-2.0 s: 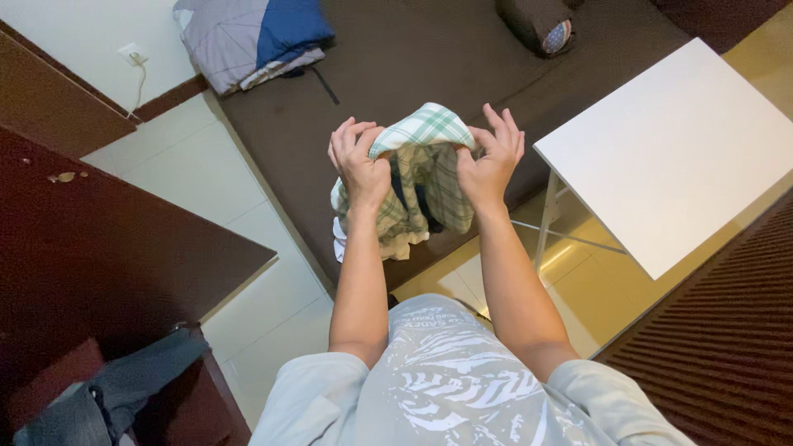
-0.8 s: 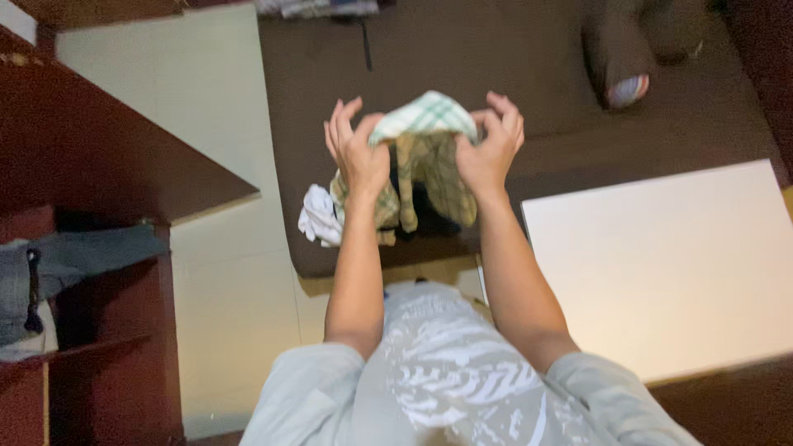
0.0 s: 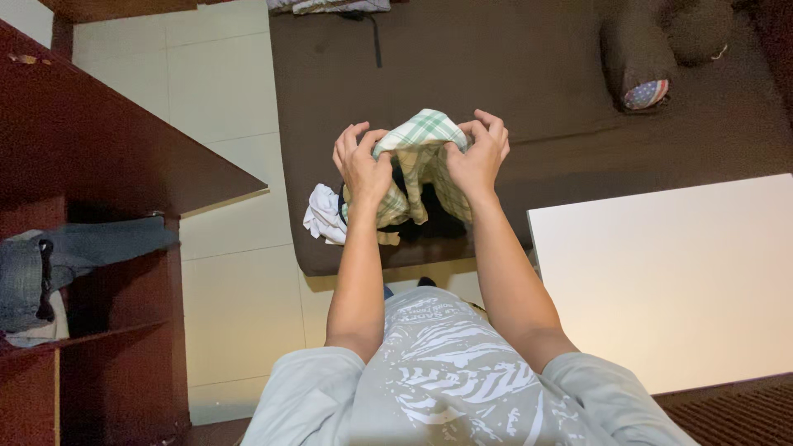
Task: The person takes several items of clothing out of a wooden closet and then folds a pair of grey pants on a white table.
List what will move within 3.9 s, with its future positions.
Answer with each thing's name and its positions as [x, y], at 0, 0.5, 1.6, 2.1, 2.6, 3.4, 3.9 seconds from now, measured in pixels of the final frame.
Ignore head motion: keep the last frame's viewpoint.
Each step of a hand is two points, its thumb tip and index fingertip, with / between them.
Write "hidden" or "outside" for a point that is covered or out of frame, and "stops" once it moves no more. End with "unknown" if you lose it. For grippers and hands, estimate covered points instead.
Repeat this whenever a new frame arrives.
green and white plaid garment: [418, 161] [407, 177] stops
left hand: [390, 150]/[388, 138] [395, 138]/[390, 131] [330, 132]/[304, 99] [213, 173]/[175, 148] [90, 257]/[41, 250] [31, 329]/outside [119, 332]/[90, 337]
right hand: [449, 143]/[456, 135] [445, 138]/[454, 127] [373, 129]/[383, 87] [263, 159]/[263, 119] [129, 229]/[115, 193] [57, 301]/[41, 273] [121, 313]/[107, 292]

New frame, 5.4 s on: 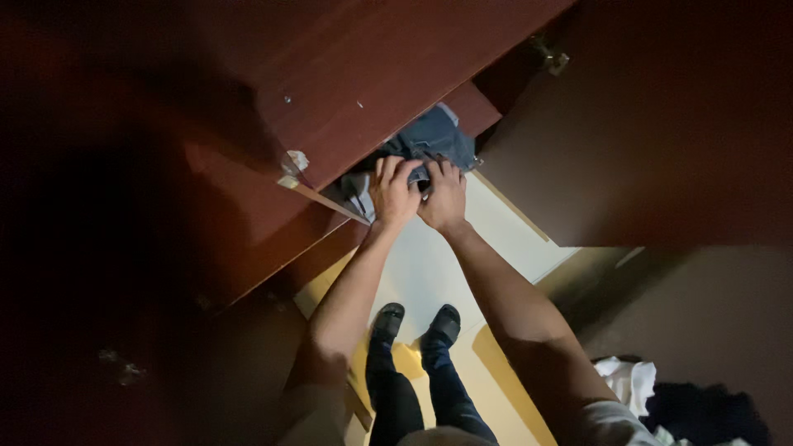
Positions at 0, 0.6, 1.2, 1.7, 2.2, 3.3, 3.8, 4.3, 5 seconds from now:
dark blue jeans: [428, 149] [501, 268] outside outside outside outside outside outside outside
left hand: [412, 180]/[418, 162] [492, 220]/[506, 200] [704, 397]/[705, 379] [679, 438]/[670, 414] outside outside outside outside outside
right hand: [416, 191]/[424, 162] [511, 233]/[512, 214] [657, 427]/[691, 428] outside outside outside outside outside outside

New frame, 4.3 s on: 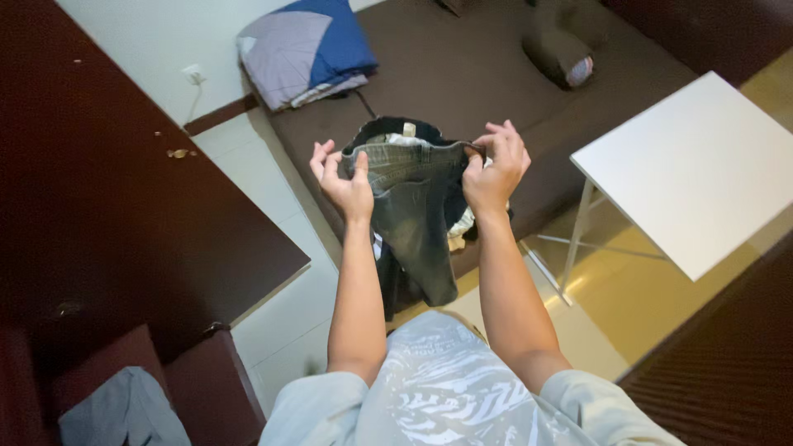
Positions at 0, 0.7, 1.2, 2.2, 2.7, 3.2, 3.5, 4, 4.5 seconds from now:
dark blue jeans: [411, 204] [426, 193] [445, 174] [442, 203] [490, 214] stops
left hand: [362, 153]/[348, 160] [387, 127]/[369, 130] [431, 105]/[415, 111] [441, 154]/[430, 152] [419, 154]/[414, 153] [413, 153]/[408, 151] [411, 172]/[389, 158] [343, 254]/[314, 248] [270, 437]/outside
right hand: [476, 152]/[479, 146] [503, 132]/[512, 127] [539, 93]/[553, 87] [502, 129]/[508, 127] [466, 131]/[473, 118] [452, 138]/[456, 121] [440, 153]/[439, 122] [371, 224]/[361, 191] [275, 391]/[252, 360]

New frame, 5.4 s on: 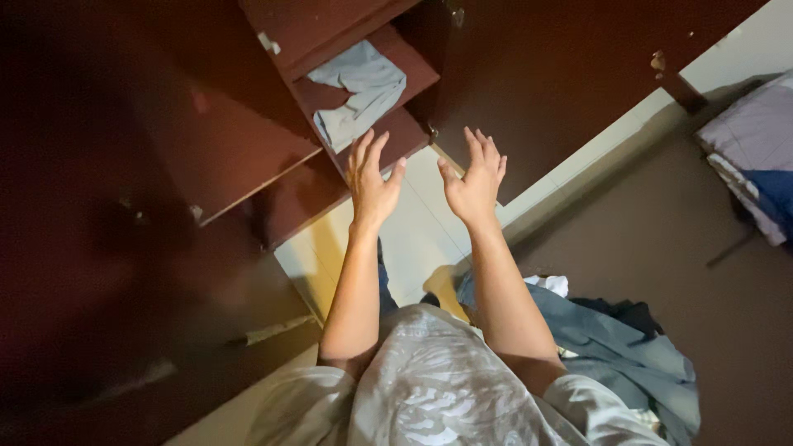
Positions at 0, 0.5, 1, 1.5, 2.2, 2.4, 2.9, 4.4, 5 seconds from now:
light grey pants: [363, 87] [363, 87] [363, 87] [363, 87] [338, 139] [347, 144] [346, 148] [529, 390] outside
left hand: [402, 163]/[385, 133] [382, 176]/[364, 149] [376, 229]/[364, 211] [367, 228]/[359, 212] [352, 207]/[350, 196] [382, 217]/[379, 201] [356, 201]/[356, 205] [517, 296]/[535, 289] [524, 338]/[534, 329]
right hand: [441, 163]/[467, 130] [420, 172]/[443, 140] [397, 220]/[410, 192] [387, 224]/[392, 198] [376, 206]/[380, 183] [383, 192]/[386, 191] [399, 203]/[402, 197] [548, 352]/[587, 344] [596, 424]/[605, 413]

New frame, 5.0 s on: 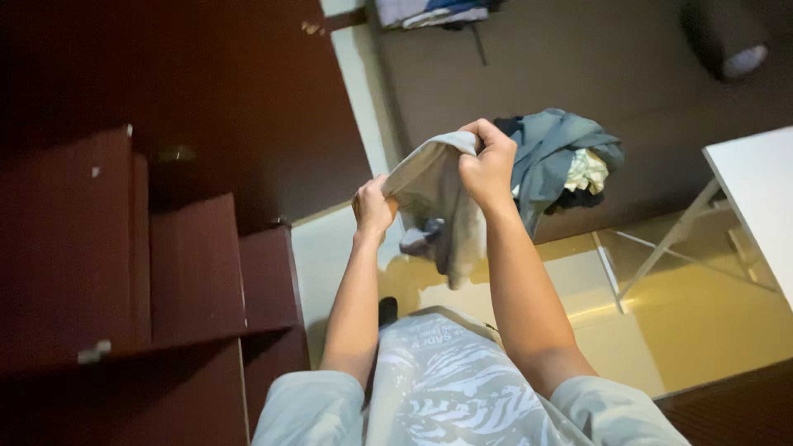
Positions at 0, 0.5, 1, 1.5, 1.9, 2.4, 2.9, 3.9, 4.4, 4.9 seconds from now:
light grey pants: [444, 198] [471, 185] [583, 211] [773, 286] outside outside outside outside outside outside
left hand: [399, 189]/[393, 176] [450, 151]/[459, 148] [492, 165]/[499, 170] [553, 202]/[560, 199] [654, 237]/[677, 208] [661, 235]/[675, 226] outside [713, 274]/[730, 252] [737, 280]/[737, 252] [725, 295]/[724, 268]
right hand: [471, 152]/[461, 138] [476, 170]/[472, 154] [529, 211]/[542, 191] [584, 242]/[591, 234] [654, 260]/[661, 247] outside outside [745, 308]/[787, 299] [744, 295]/[770, 273] [727, 315]/[749, 290]

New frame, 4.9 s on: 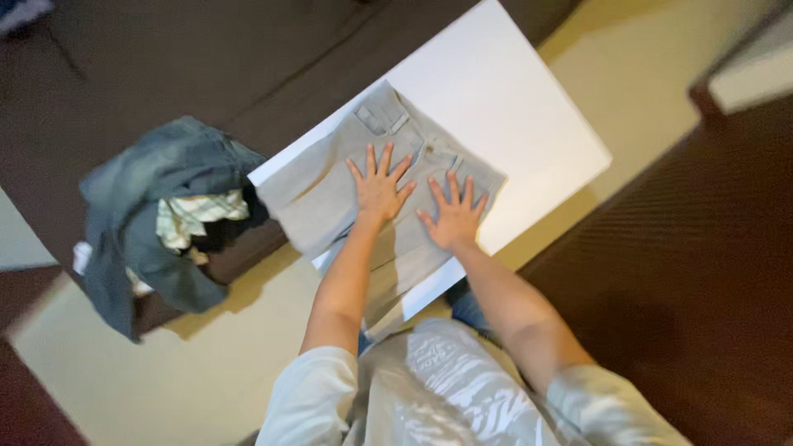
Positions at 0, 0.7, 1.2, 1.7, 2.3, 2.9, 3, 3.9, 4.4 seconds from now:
light grey pants: [378, 198] [329, 259] [302, 270] [337, 250] [394, 208] [397, 192] [397, 190] [412, 190] [411, 179]
left hand: [414, 192]/[408, 163] [341, 247]/[315, 227] [316, 260]/[284, 249] [376, 229]/[345, 214] [469, 190]/[447, 165] [465, 186]/[443, 161] [467, 189]/[442, 166] [385, 122]/[387, 112] [379, 109]/[376, 109]
right hand: [418, 213]/[431, 178] [359, 233]/[353, 200] [334, 245]/[319, 207] [396, 212]/[388, 178] [489, 165]/[487, 128] [489, 164]/[491, 124] [496, 173]/[494, 129] [480, 108]/[475, 95] [492, 76]/[486, 69]

